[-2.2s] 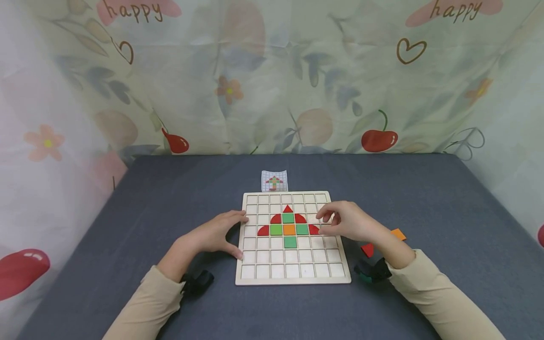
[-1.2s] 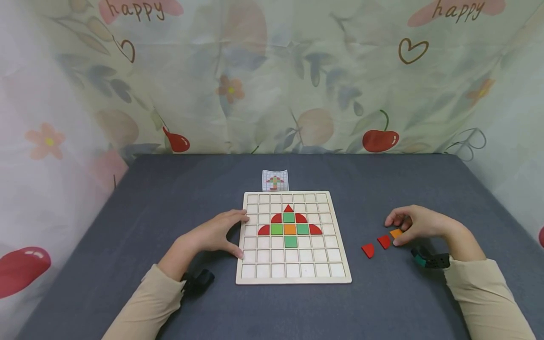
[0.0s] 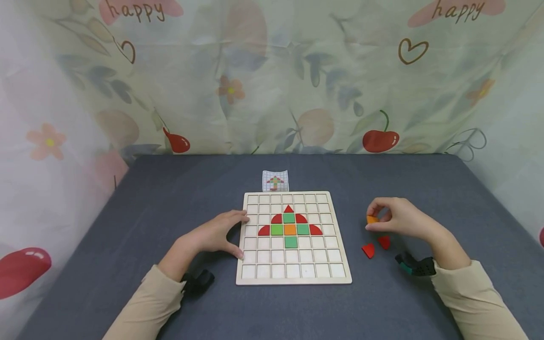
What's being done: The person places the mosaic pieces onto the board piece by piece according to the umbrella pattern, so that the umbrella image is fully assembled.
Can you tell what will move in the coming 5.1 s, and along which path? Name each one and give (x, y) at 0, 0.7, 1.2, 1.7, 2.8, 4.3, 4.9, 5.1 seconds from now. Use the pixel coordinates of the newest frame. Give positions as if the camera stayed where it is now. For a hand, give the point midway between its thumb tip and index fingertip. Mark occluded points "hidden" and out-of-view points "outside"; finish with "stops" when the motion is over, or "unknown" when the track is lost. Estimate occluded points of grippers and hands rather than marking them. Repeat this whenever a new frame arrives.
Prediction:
orange square mosaic tile: (372, 221) (348, 219) (336, 222) (324, 227) (305, 243) (292, 255) stops
right hand: (365, 222) (339, 219) (331, 222) (321, 227) (304, 242) (292, 254) (327, 235) (345, 238)

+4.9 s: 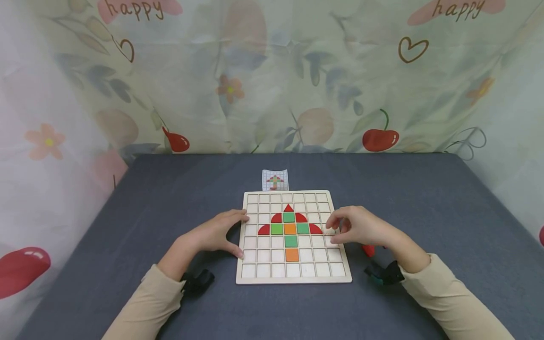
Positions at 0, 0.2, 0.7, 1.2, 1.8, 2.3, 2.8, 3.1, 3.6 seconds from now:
red quarter-circle mosaic tile: (369, 249) (369, 249) (369, 249) (368, 248) (349, 236) (339, 236) (326, 240) (320, 242) (308, 251)
right hand: (327, 234) (345, 237) (363, 249) (361, 249) (341, 237) (331, 238) (321, 238) (315, 242) (302, 252)

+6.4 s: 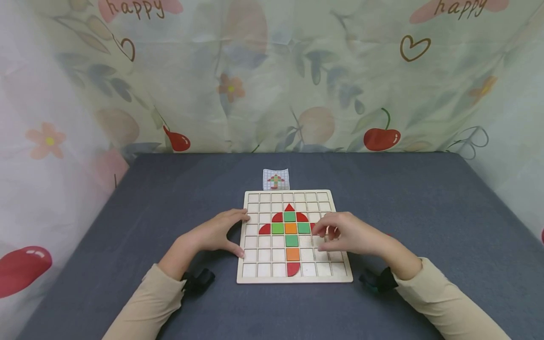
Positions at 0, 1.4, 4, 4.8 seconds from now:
red quarter-circle mosaic tile: hidden (382, 234) (303, 239) (281, 270)
right hand: (315, 241) (375, 236) (300, 239) (286, 260)

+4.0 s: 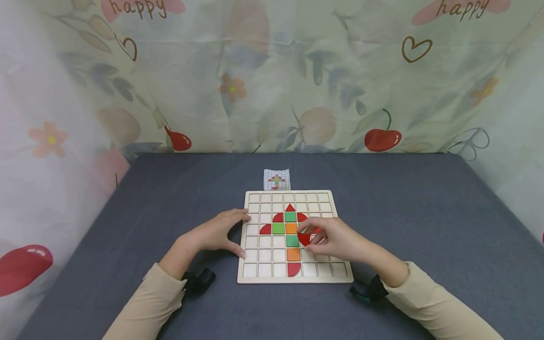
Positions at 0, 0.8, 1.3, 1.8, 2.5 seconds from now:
red quarter-circle mosaic tile: (304, 239) (282, 270) stops
right hand: (301, 239) (286, 260) (282, 269) (280, 263) (277, 266)

